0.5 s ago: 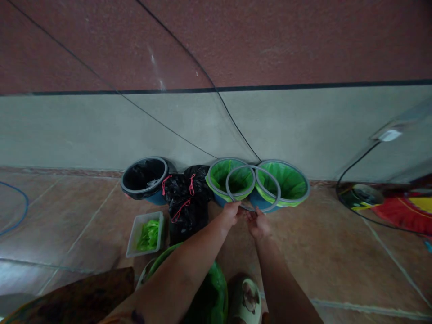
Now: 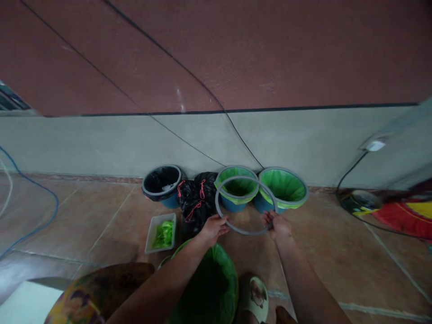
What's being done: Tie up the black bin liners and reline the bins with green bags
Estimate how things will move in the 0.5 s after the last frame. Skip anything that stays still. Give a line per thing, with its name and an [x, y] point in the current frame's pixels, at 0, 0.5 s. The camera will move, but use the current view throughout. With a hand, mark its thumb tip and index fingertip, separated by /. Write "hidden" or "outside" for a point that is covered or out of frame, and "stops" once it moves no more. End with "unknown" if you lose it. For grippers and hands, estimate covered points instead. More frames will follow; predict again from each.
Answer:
grey bin rim ring: [246, 205] [194, 279]
left hand: [229, 218]/[228, 219] [160, 298]/[160, 290]
right hand: [269, 212]/[270, 213] [231, 272]/[230, 273]

